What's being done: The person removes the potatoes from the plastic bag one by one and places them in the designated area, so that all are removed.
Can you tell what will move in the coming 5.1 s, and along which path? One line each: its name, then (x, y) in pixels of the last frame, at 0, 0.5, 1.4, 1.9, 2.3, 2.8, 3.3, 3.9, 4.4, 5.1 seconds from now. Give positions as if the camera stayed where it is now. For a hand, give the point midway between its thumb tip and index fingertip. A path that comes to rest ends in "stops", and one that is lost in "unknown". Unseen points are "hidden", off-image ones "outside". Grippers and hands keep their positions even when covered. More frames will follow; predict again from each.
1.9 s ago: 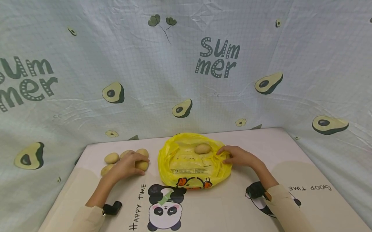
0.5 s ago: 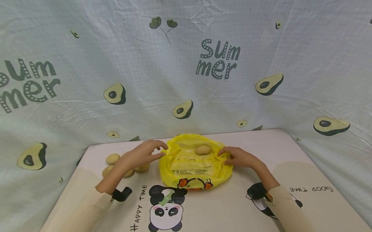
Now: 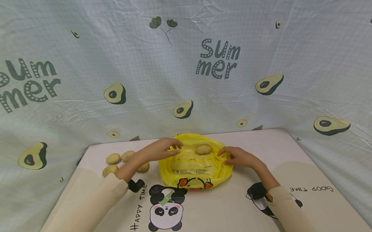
yellow potato: (203, 150) (203, 150) (203, 149) (205, 148) (205, 149) (205, 151) (204, 153) (198, 157) (194, 162) (188, 163)
left hand: (179, 150) (185, 150) (204, 148) (208, 149) (206, 151) (206, 155) (207, 157) (204, 161) (199, 166) (193, 166)

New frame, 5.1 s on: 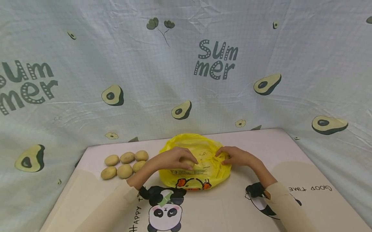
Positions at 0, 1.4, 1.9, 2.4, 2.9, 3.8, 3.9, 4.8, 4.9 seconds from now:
yellow potato: (187, 164) (169, 169) (158, 169) (149, 169) (138, 170) (117, 173) (114, 174) (103, 183) (103, 184)
left hand: (192, 167) (174, 171) (164, 171) (155, 172) (145, 173) (121, 175) (118, 176) (107, 185) (106, 186)

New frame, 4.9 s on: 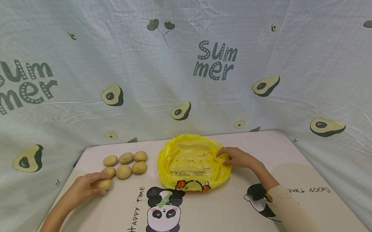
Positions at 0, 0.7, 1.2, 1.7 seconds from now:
left hand: (105, 186) (104, 187) (105, 180) (134, 170)
right hand: (218, 161) (217, 161) (224, 153) (261, 158)

